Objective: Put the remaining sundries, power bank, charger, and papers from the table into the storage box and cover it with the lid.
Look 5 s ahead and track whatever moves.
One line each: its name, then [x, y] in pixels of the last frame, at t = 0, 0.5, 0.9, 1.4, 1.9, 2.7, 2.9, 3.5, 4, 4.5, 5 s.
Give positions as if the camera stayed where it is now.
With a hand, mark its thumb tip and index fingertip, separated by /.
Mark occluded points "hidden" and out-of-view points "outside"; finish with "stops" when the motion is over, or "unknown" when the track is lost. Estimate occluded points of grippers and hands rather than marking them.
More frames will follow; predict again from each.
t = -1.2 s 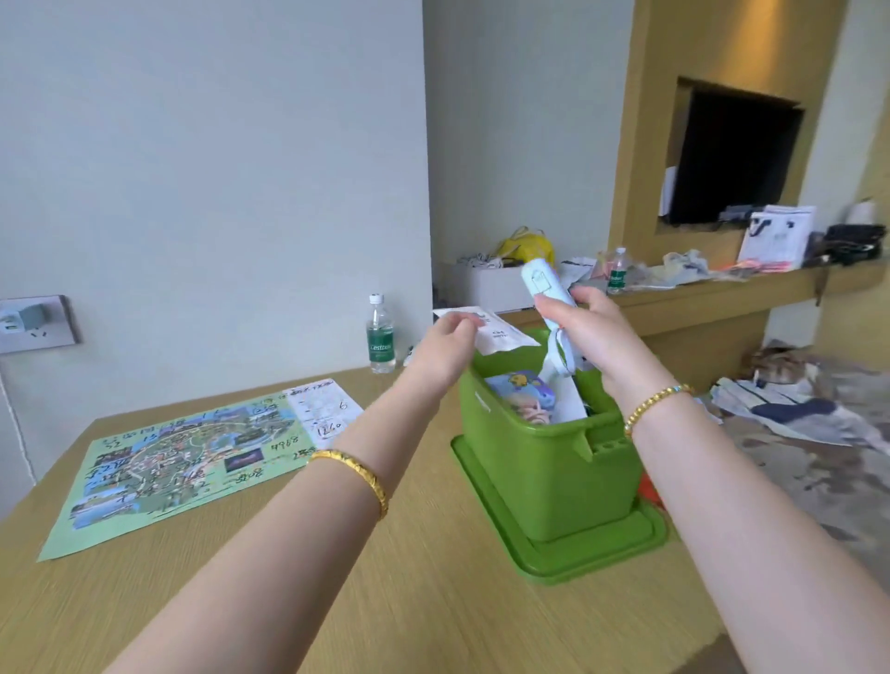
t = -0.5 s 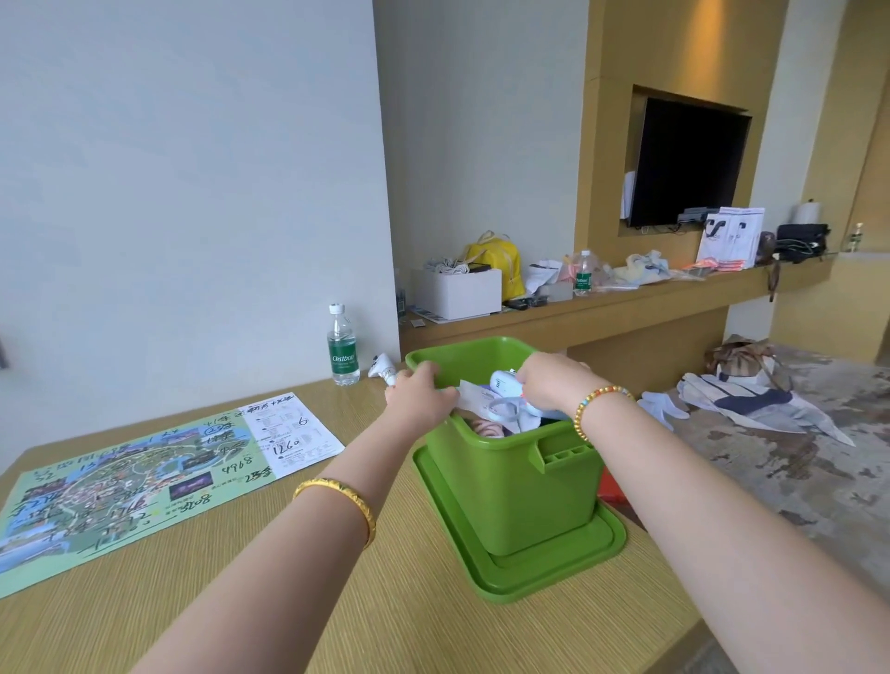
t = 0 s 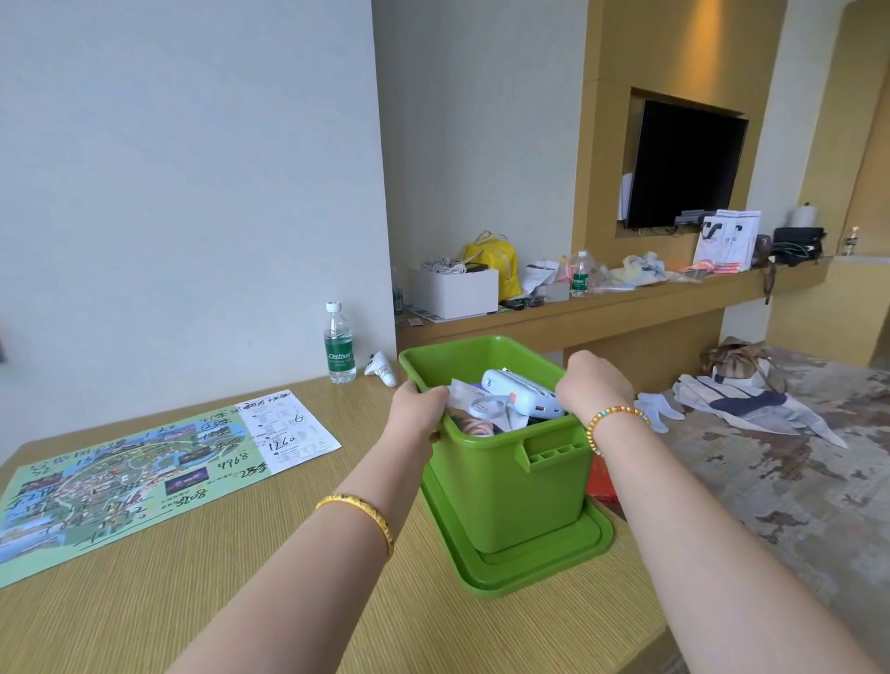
green storage box: [505, 456] [425, 414] [211, 555] [206, 557] [225, 521] [237, 518] [237, 518] [237, 518] [237, 518] [237, 518] [219, 510]
green box lid: [520, 556] [520, 556] [520, 556] [520, 556] [520, 556] [403, 368] [293, 276] [118, 309] [211, 411] [232, 427] [213, 422]
left hand: [440, 399]/[446, 391] [340, 376]/[352, 335] [69, 513]/[42, 441] [161, 480]/[92, 442] [258, 465]/[229, 465] [298, 424]/[272, 376] [268, 364]/[177, 305] outside/[16, 379] [77, 419]/[92, 440] [103, 446]/[117, 457] [100, 458]/[94, 454]
right hand: [581, 388]/[575, 390] [516, 340]/[513, 322] [311, 428]/[310, 419] [256, 434]/[271, 479] [403, 427]/[409, 435] [463, 425]/[458, 416] [406, 350]/[426, 343] [343, 274]/[404, 242] [368, 388]/[364, 392] [366, 395]/[368, 397] [350, 408]/[353, 406]

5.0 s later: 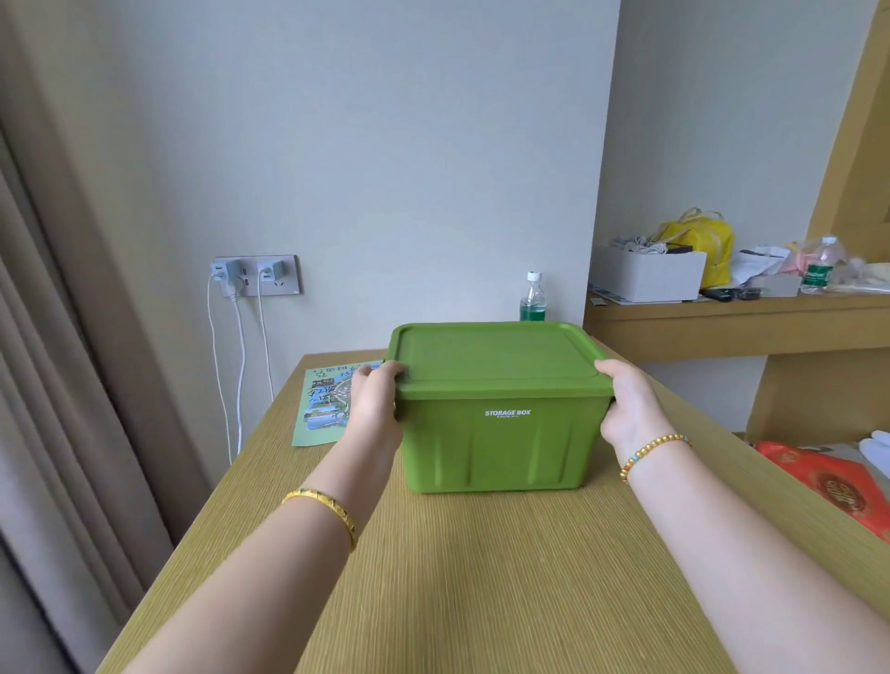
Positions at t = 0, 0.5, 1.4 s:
green storage box: [496, 424] [400, 360] [384, 353]
green box lid: [496, 354] [397, 305] [383, 311]
left hand: [404, 368]/[393, 365] [325, 323]/[310, 324] [303, 322]/[310, 338]
right hand: [587, 366]/[582, 366] [473, 311]/[480, 314] [462, 313]/[465, 334]

